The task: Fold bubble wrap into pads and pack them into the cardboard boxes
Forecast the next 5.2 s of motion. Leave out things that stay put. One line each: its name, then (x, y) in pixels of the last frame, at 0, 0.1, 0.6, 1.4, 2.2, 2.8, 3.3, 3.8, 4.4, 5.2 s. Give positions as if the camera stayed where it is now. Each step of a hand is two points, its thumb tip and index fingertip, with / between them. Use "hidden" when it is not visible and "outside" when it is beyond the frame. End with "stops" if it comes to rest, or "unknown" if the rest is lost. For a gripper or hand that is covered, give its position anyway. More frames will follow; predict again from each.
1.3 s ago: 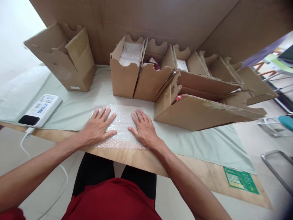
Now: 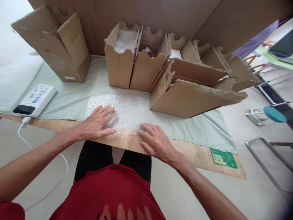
clear bubble wrap sheet: (118, 115) (118, 115) (123, 116) (123, 115) (129, 117) (132, 126) (129, 113) (127, 114) (128, 117) (135, 140)
left hand: (114, 130)/(117, 114) (116, 136)/(118, 118) (100, 121)/(100, 122) (102, 107)/(99, 99) (110, 97)/(110, 98) (127, 142)/(132, 131) (123, 124)/(124, 115) (124, 126)/(123, 114) (119, 120)/(119, 113) (136, 135)/(132, 115)
right hand: (142, 139)/(137, 133) (141, 135)/(136, 133) (152, 124)/(150, 121) (148, 117)/(149, 111) (147, 127)/(147, 119) (145, 143)/(139, 140) (138, 124)/(140, 112) (137, 128)/(131, 125) (135, 125)/(131, 120) (141, 144)/(142, 120)

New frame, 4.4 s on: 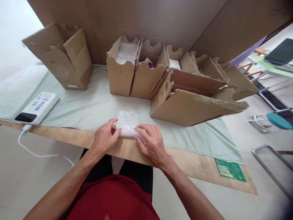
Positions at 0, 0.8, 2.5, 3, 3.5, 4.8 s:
clear bubble wrap sheet: (127, 124) (134, 149) (161, 108) (161, 108) (161, 108) hidden
cardboard box with red snack bags: (193, 101) (193, 101) (192, 105) (152, 111) (149, 111) (83, 72)
left hand: (118, 129)/(118, 121) (135, 145)/(132, 123) unknown
right hand: (134, 134)/(130, 129) (141, 155)/(141, 129) (216, 120)/(217, 112) (179, 123)/(177, 121) (164, 128)/(166, 122) (97, 109)/(106, 89)

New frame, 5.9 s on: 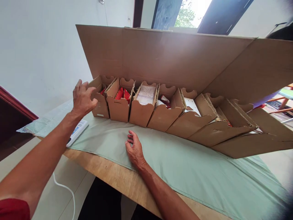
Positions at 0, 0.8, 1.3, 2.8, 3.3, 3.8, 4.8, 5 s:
clear bubble wrap sheet: hidden hidden hidden (40, 124) (89, 153) (127, 192) (133, 174) (128, 170)
cardboard box with white label: (100, 98) (105, 130) (122, 140) hidden (223, 155) (213, 157) (240, 159) (240, 159)
left hand: (94, 100)/(95, 92) (118, 135)/(118, 136) (89, 106)/(89, 105) (61, 127)/(59, 128) (105, 135)/(100, 139) (176, 165)/(167, 141) (126, 177)/(124, 174) (127, 183)/(126, 176)
right hand: (126, 143)/(128, 131) (133, 138)/(132, 132) (159, 175)/(159, 156) unknown

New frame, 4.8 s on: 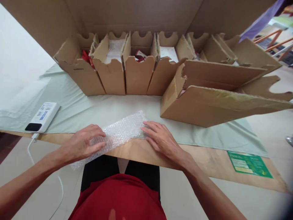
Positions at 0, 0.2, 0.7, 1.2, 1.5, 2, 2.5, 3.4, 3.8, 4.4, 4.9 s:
clear bubble wrap sheet: (112, 137) (109, 135) (113, 137) (115, 137) (117, 140) (118, 123) (120, 122) (117, 119) (124, 127) (129, 139) (133, 135)
left hand: (104, 141)/(105, 139) (108, 145)/(108, 140) (108, 145)/(110, 140) (115, 148)/(111, 139) (101, 134)/(104, 134) (99, 106)/(97, 93) (110, 128)/(107, 113) (103, 138)/(104, 123) (91, 137)/(97, 135) (98, 125)/(98, 115) (99, 119)/(95, 117)
right hand: (149, 133)/(141, 130) (146, 126)/(142, 128) (151, 138)/(152, 142) (137, 134)/(136, 138) (139, 125)/(139, 130) (149, 113)/(144, 107) (129, 122)/(129, 111) (153, 148)/(148, 139) (168, 142)/(163, 142) (165, 141)/(164, 134) (176, 144)/(177, 141)

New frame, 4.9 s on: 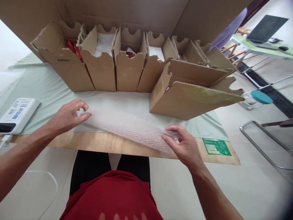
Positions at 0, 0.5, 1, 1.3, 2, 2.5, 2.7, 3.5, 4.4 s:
clear bubble wrap sheet: (126, 129) (119, 135) (116, 135) (116, 121) (116, 121) (114, 122) (115, 123) (115, 127) (258, 72)
left hand: (89, 114)/(85, 113) (96, 120)/(106, 109) (108, 157)/(117, 152) (108, 137)/(105, 145) (107, 144)/(113, 141) (109, 133)/(111, 124) (110, 140)/(112, 133) (111, 128)/(105, 117) (181, 94)/(186, 88)
right hand: (165, 134)/(166, 132) (118, 169)/(108, 165) (136, 160)/(125, 155) (128, 135)/(128, 136) (127, 141)/(122, 140) (124, 143)/(119, 137) (124, 135)/(119, 130) (124, 131)/(121, 128) (278, 68)/(281, 60)

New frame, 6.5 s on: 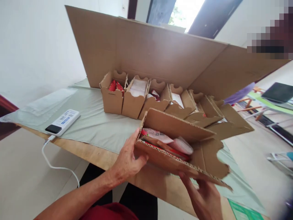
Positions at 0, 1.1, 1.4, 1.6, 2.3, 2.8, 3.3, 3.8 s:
cardboard box with white label: (179, 149) (71, 97) (91, 92) (89, 92) (93, 85) (93, 86) (90, 86) (90, 86)
right hand: (181, 167)/(183, 170) (87, 121)/(90, 101) (99, 113)/(101, 99) (102, 122)/(104, 108) (101, 125)/(99, 114) (101, 124)/(99, 115) (106, 120)/(102, 116) (116, 117)/(120, 109)

